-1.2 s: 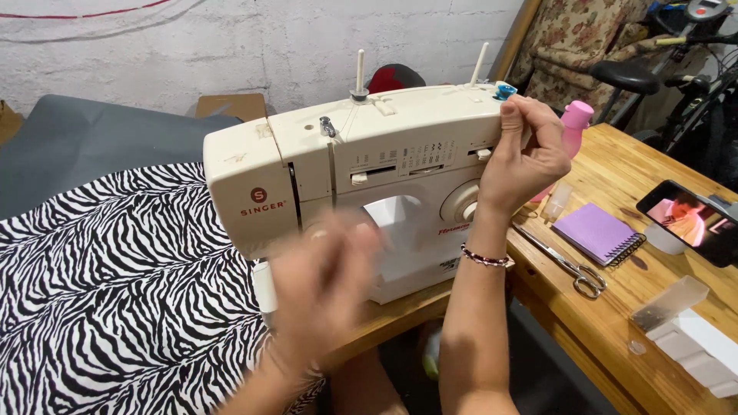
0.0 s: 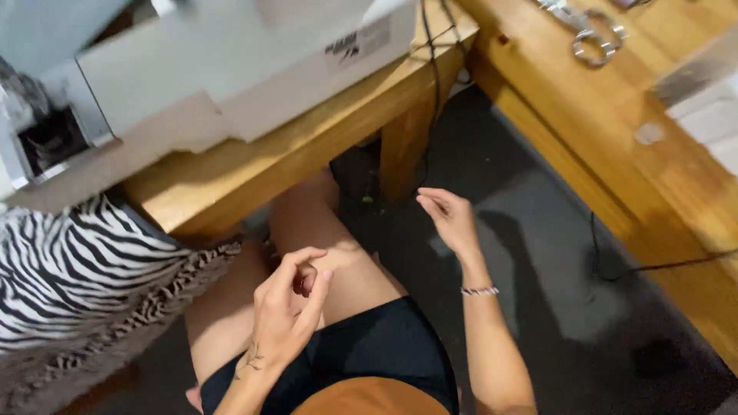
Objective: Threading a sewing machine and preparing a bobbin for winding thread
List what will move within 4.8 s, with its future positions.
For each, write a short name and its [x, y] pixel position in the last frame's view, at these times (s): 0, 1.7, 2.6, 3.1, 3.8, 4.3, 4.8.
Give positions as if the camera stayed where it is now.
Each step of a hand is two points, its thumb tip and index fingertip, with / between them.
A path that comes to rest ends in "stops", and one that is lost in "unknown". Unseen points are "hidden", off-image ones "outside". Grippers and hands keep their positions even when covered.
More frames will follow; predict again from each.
gray thread cone with yellow-green core: [369, 188] [369, 188] [369, 188] [394, 188] [455, 241] outside outside
left hand: [323, 273]/[322, 257] [220, 126]/[215, 131] unknown
right hand: [421, 200]/[418, 193] [363, 188]/[362, 189] [354, 183]/[363, 186] [370, 183]/[367, 186] [418, 250]/[436, 242] [370, 92]/[375, 124] [332, 96]/[329, 84]

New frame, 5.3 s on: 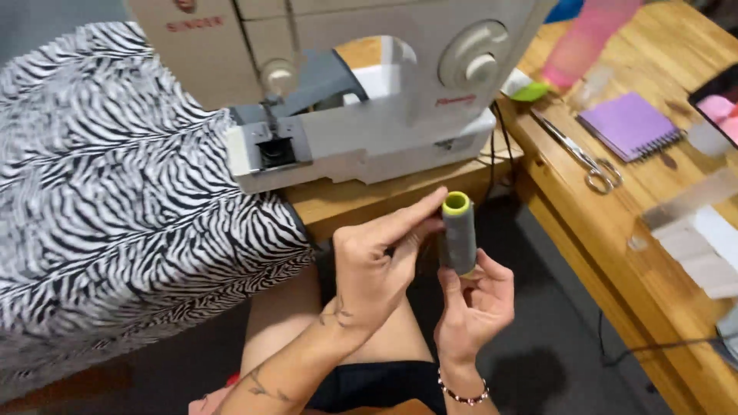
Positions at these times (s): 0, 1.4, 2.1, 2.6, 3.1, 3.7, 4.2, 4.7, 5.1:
gray thread cone with yellow-green core: [459, 234] [304, 188] [304, 185] [314, 173] [305, 174] stops
strand of gray thread: hidden hidden [423, 216] [432, 245] [399, 235] [433, 170] [473, 94] outside [419, 2]
left hand: [432, 228]/[436, 188] [316, 200]/[305, 165] [310, 192]/[302, 161] [330, 180]/[293, 151] [394, 240]/[411, 212] [387, 213]/[393, 199] [481, 34]/[509, 42] outside outside
right hand: [443, 270]/[475, 256] [361, 231]/[368, 192] [486, 228]/[462, 236] [517, 251]/[488, 254] [414, 232]/[401, 238] [478, 105]/[495, 86] [478, 128]/[456, 121] outside outside

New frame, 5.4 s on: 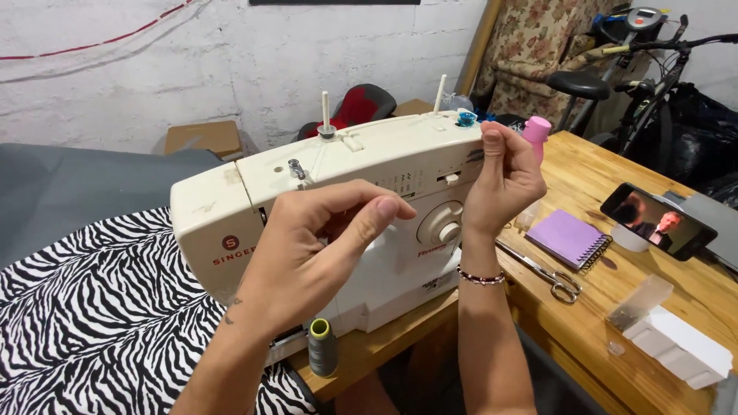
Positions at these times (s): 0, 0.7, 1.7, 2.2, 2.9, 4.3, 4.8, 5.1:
strand of gray thread: [409, 217] [386, 213] [379, 204] [375, 203] [372, 204] [375, 206] [369, 203] [368, 204]
left hand: [394, 202]/[415, 218] [370, 191]/[393, 217] [348, 181]/[376, 207] [348, 180]/[373, 209] [346, 182]/[369, 212] [358, 194]/[379, 217] [360, 196]/[371, 224] [355, 196]/[369, 225]

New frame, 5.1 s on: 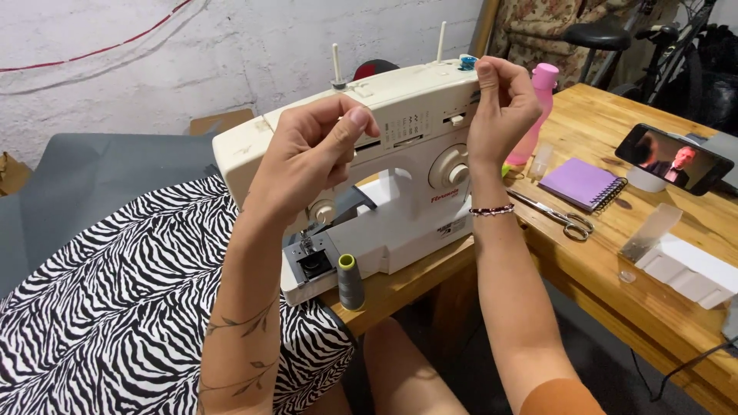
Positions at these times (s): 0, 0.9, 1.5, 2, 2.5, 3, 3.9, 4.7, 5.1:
left hand: [362, 111]/[376, 140] [353, 107]/[368, 136] [352, 108]/[367, 137] [352, 109]/[366, 138] [347, 107]/[363, 136] [345, 108]/[361, 137] [342, 107]/[358, 139] stops

